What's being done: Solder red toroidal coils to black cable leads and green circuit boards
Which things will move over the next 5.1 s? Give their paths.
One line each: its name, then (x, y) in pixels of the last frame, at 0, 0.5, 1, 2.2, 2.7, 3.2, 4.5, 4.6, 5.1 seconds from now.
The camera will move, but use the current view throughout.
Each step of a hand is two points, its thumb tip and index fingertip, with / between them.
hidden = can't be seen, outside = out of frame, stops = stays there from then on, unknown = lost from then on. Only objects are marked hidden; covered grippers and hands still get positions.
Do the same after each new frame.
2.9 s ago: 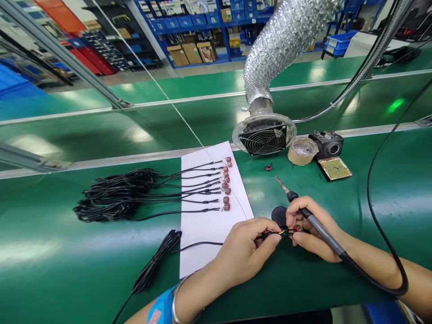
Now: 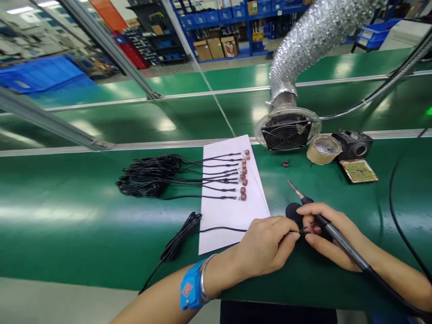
soldering iron: (328, 227) (332, 227) (335, 230) (331, 236) (300, 236) (228, 218) (408, 201) (383, 186) (376, 164)
bundled black cable with red coil: (181, 236) (183, 236) (182, 236) (177, 236) (164, 241) (132, 210) (136, 209) stops
thin silver solder wire: (221, 110) (217, 121) (220, 110) (214, 91) outside outside outside outside hidden
left hand: (295, 236)/(299, 238) (295, 236)/(299, 238) (296, 237)/(299, 236) (284, 235)/(283, 231) (145, 246)/(151, 235) (124, 215)/(124, 207) (318, 105)/(322, 86) (289, 113)/(290, 104) (193, 176)/(197, 178)
right hand: (306, 235)/(297, 214) (305, 235)/(298, 215) (306, 234)/(303, 218) (313, 231)/(307, 228) (289, 222)/(284, 217) (241, 204)/(228, 203) (358, 185)/(355, 171) (352, 180)/(348, 167) (355, 158)/(362, 154)

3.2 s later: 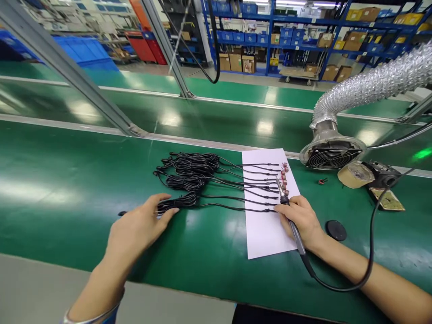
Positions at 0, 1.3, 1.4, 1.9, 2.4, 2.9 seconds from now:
soldering iron: (292, 225) outside (429, 216) (407, 196) (389, 179) (389, 179)
thin silver solder wire: (180, 38) outside outside hidden hidden hidden
left hand: (173, 207)/(171, 199) (374, 142)/(378, 129) (358, 145)/(355, 138) (248, 180)/(248, 183) (262, 177)/(264, 180) (261, 171)/(263, 175)
right hand: (285, 213)/(275, 211) (394, 212)/(395, 199) (387, 206)/(386, 195) (380, 188)/(386, 185) (333, 206)/(334, 201) (280, 169)/(281, 171)

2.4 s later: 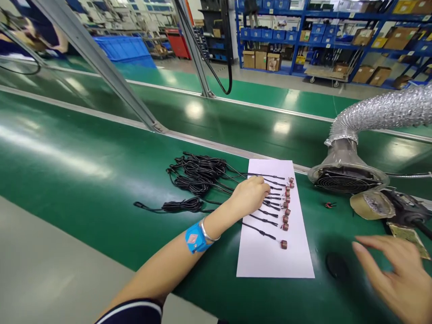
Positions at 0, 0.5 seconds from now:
right hand: (338, 242)/(340, 236) (285, 184)/(286, 187)

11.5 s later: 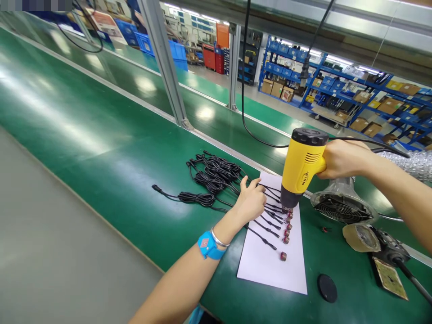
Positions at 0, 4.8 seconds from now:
yellow heat gun: (303, 164) (329, 193)
right hand: (321, 171)/(318, 166) (364, 205)/(317, 194)

